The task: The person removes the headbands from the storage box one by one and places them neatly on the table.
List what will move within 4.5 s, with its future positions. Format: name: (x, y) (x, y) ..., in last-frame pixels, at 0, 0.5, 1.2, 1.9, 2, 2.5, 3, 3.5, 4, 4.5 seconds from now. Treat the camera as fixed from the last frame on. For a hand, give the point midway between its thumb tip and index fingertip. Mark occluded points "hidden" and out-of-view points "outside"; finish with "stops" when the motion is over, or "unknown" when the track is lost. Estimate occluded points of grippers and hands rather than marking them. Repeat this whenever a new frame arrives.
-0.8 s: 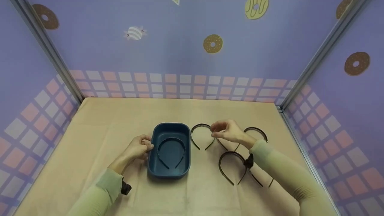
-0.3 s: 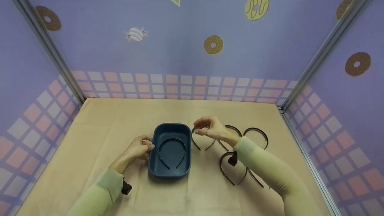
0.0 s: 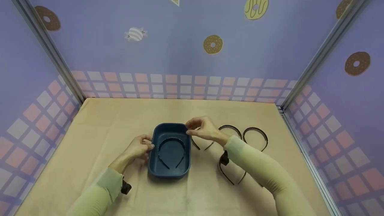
right hand: (184, 127) (174, 127) (165, 131) (164, 135) (163, 136) (164, 138) (170, 139) (166, 136) (167, 136) (173, 129)

